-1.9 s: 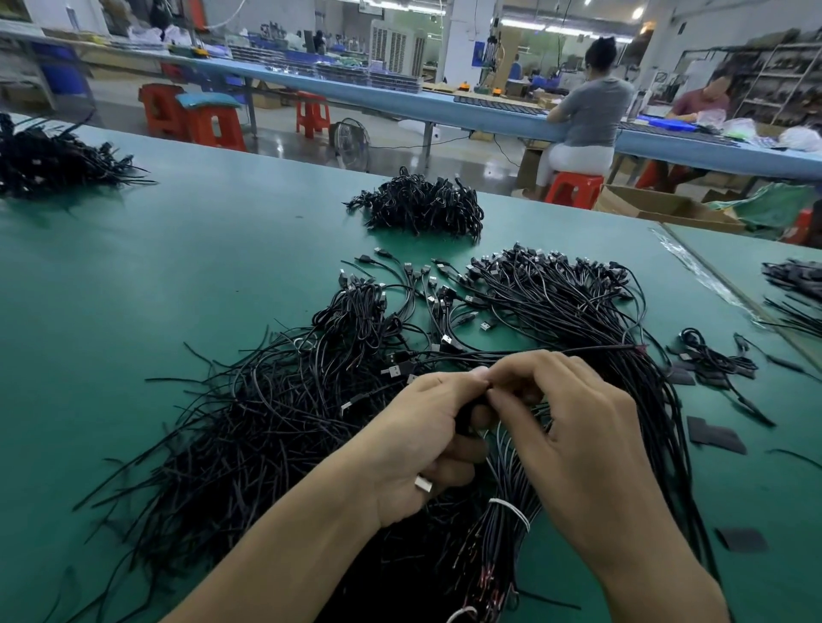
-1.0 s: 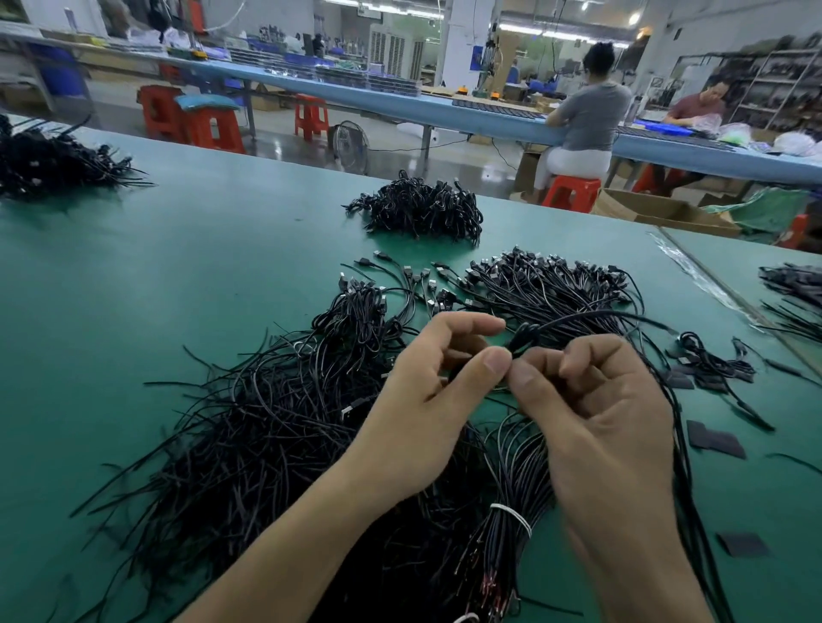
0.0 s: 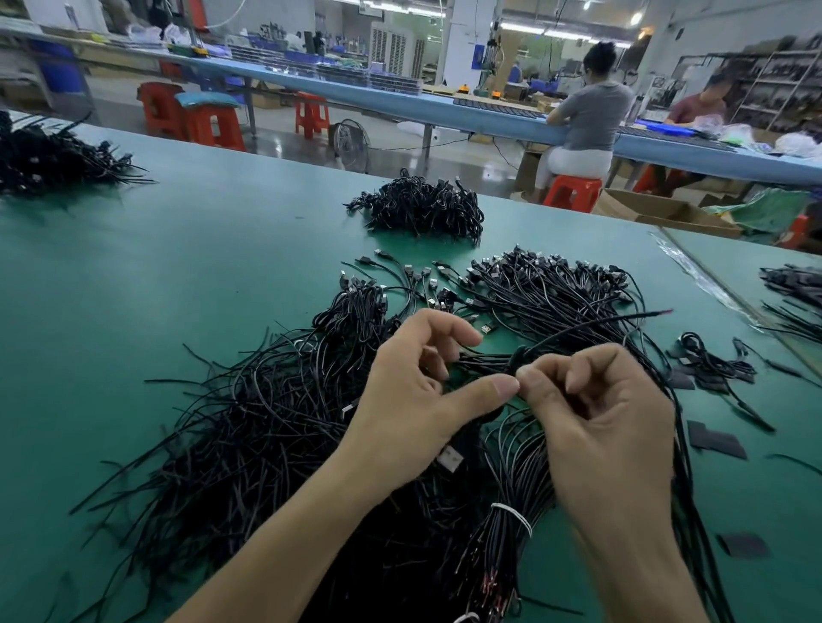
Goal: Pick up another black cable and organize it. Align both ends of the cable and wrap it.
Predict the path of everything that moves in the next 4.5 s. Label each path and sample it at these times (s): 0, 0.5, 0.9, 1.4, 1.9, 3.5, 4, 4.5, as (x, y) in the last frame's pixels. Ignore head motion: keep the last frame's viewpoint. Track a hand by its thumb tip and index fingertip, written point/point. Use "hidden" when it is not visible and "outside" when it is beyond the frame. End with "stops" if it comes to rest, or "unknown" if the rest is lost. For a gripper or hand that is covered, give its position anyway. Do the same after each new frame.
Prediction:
black USB cable: (506, 379) (507, 363) (498, 387) (503, 368) (490, 365) hidden hidden hidden
black USB cable: hidden hidden hidden hidden hidden (518, 357) (500, 333) (476, 299)
left hand: (519, 384)/(483, 345) (467, 353)/(500, 357) (509, 366)/(481, 352) (487, 383)/(489, 366) (501, 403)/(494, 346) (457, 301)/(432, 361) unknown
right hand: (516, 372)/(561, 392) (503, 371)/(544, 394) (487, 391)/(534, 411) (501, 382)/(549, 404) (489, 409)/(528, 407) (597, 366)/(578, 378) unknown

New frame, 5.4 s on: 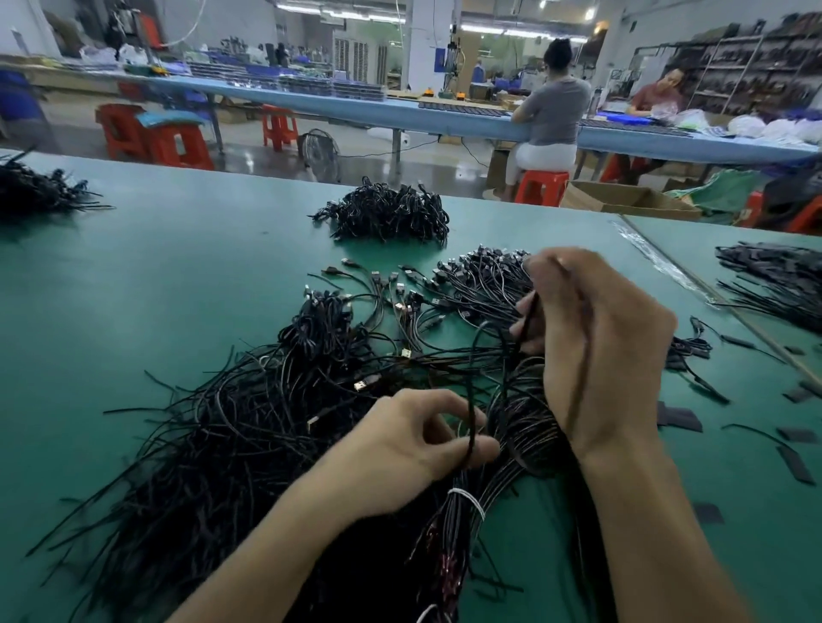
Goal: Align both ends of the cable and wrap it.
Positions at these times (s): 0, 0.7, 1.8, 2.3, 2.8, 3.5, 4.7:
black USB cable: (475, 366) (389, 356) (365, 402) (417, 420) (397, 397) (366, 363) (415, 428)
left hand: (506, 440)/(491, 430) (339, 308)/(374, 313) (349, 294)/(407, 305) (448, 342)/(430, 463) (398, 317)/(436, 313) (351, 277)/(401, 299) (447, 377)/(466, 421)
right hand: (536, 259)/(519, 263) (553, 413)/(565, 351) (385, 427)/(385, 441) (462, 371)/(453, 395) (418, 411)/(423, 449) (410, 402)/(398, 429) (422, 398)/(440, 406)

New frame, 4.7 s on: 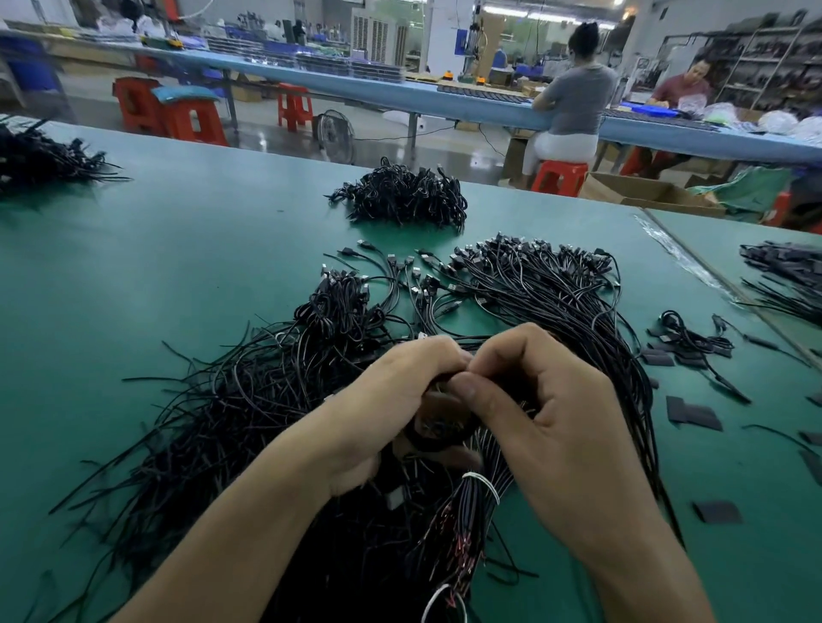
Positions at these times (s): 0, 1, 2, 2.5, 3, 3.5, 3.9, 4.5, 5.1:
black USB cable: (439, 409) (403, 336) (433, 346) (410, 429) (421, 426) (429, 440) (458, 396) (470, 343) (467, 363)
black twist tie: hidden (476, 426) (440, 373) hidden hidden hidden (464, 388) (470, 347) (480, 371)
left hand: (473, 359)/(491, 404) (400, 278)/(423, 368) (412, 285)/(472, 330) (446, 377)/(444, 408) (494, 347)/(461, 436) (476, 511)/(501, 471) (480, 426)/(509, 401) (454, 347)/(459, 290) (512, 385)/(489, 330)
right hand: (447, 378)/(468, 387) (468, 395)/(477, 414) (435, 376)/(426, 365) (414, 406)/(418, 420) (443, 412)/(433, 418) (427, 422)/(417, 428) (461, 387)/(472, 386) (472, 362)/(495, 359) (490, 375)/(525, 379)

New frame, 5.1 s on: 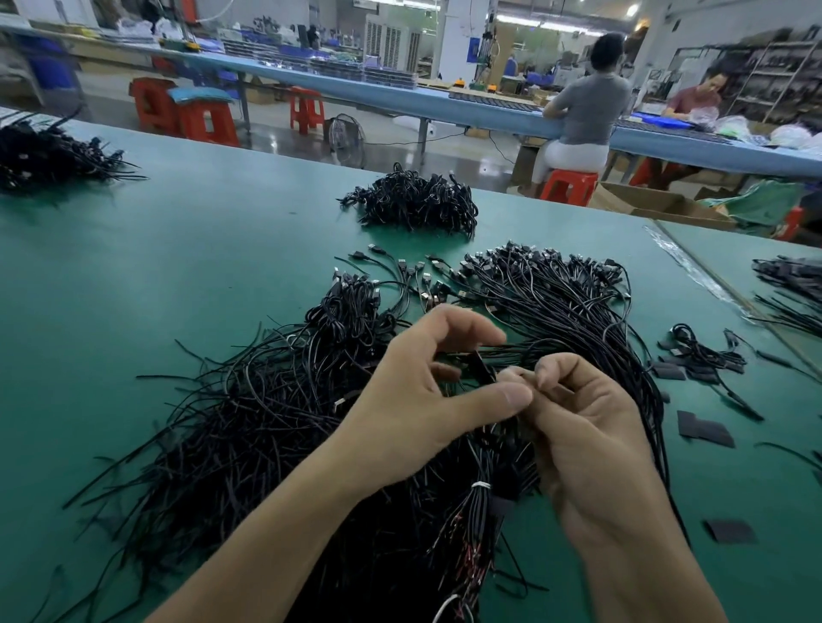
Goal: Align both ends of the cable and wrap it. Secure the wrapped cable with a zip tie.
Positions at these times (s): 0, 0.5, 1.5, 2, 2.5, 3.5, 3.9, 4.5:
black USB cable: (483, 374) (495, 370) (366, 294) hidden hidden hidden hidden hidden
black USB cable: hidden hidden hidden (522, 365) (470, 352) (533, 356) (555, 357) (507, 353)
left hand: (527, 397)/(504, 341) (453, 352)/(485, 338) (380, 308)/(361, 274) (520, 399)/(529, 325) (414, 262)/(406, 327) (532, 566)/(480, 462) (511, 380)/(465, 408) (488, 319)/(440, 380)
right hand: (507, 387)/(542, 391) (503, 398)/(544, 394) (513, 367)/(512, 336) (531, 350)/(527, 374) (548, 374)/(606, 443) unknown

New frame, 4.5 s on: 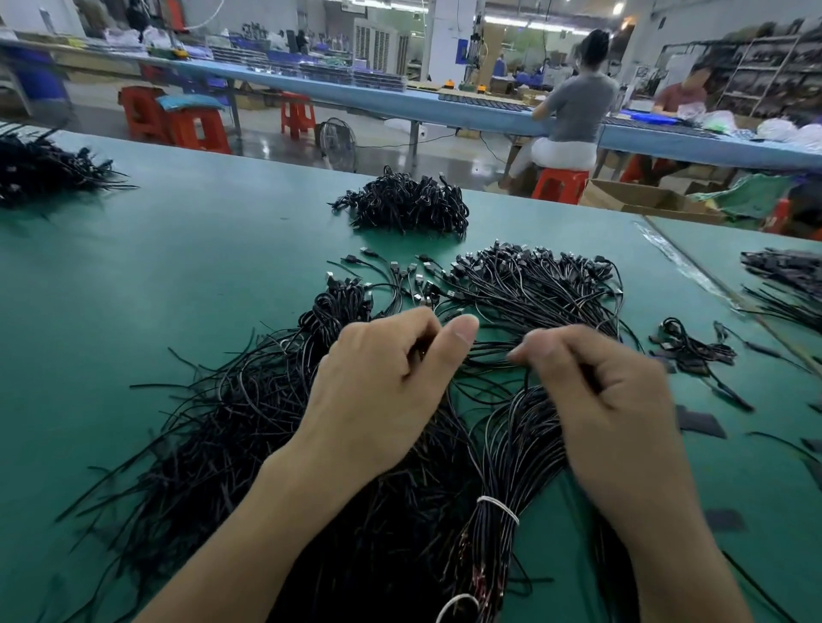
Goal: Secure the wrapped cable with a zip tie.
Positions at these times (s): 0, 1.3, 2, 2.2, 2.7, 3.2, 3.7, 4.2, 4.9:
black USB cable: (495, 351) (397, 361) (390, 377) (416, 391) (473, 397) (442, 418) (394, 342) (394, 346) (448, 377)
black twist tie: hidden hidden hidden hidden hidden hidden hidden (481, 433) (463, 388)
left hand: (474, 317)/(431, 379) (413, 271)/(447, 332) (413, 274)/(402, 349) (427, 305)/(469, 333) (486, 355)/(425, 436) (477, 347)/(505, 392) (391, 300)/(401, 368) (400, 308)/(408, 368) (440, 313)/(502, 345)
right hand: (534, 330)/(507, 357) (437, 392)/(432, 414) (443, 381)/(435, 419) (418, 421)/(424, 456) (473, 394)/(487, 395) (455, 366)/(471, 376) (424, 458)/(438, 456) (481, 436)/(477, 427) (458, 392)/(480, 380)

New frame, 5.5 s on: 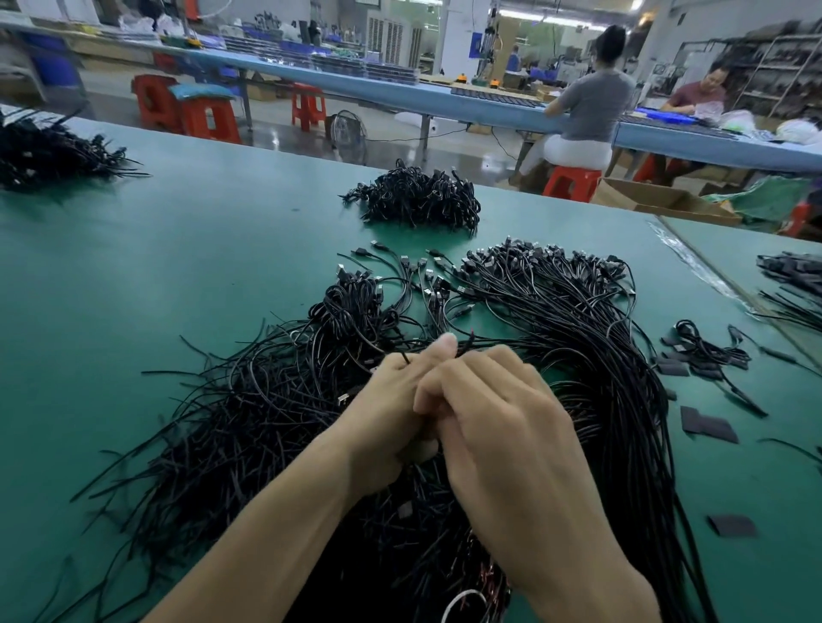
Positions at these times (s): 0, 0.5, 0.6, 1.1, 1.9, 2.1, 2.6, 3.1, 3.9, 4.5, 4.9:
black USB cable: (424, 430) (457, 390) (452, 407) (473, 425) (456, 428) (459, 439) (461, 441) (446, 423) (506, 333) (509, 329) (512, 340)
black twist tie: (406, 358) (432, 373) (439, 384) hidden hidden hidden hidden (462, 405) (502, 343) (509, 341) (510, 342)
left hand: (456, 342)/(449, 408) (513, 392)/(489, 417) (501, 480)/(501, 445) (519, 497)/(513, 453) (527, 489)/(533, 457) (517, 504)/(518, 462) (522, 485)/(519, 460) (501, 339)/(485, 412) (497, 354)/(511, 334) (504, 348)/(517, 333) (492, 344)/(501, 316)
right hand: (440, 414)/(427, 415) (459, 395)/(435, 366) (460, 404)/(428, 375) (453, 421)/(440, 420) (466, 440)/(439, 429) (463, 446)/(441, 433) (463, 441)/(444, 417) (473, 395)/(470, 407) (515, 338)/(498, 356) (521, 337)/(506, 341) (525, 343)/(495, 360)

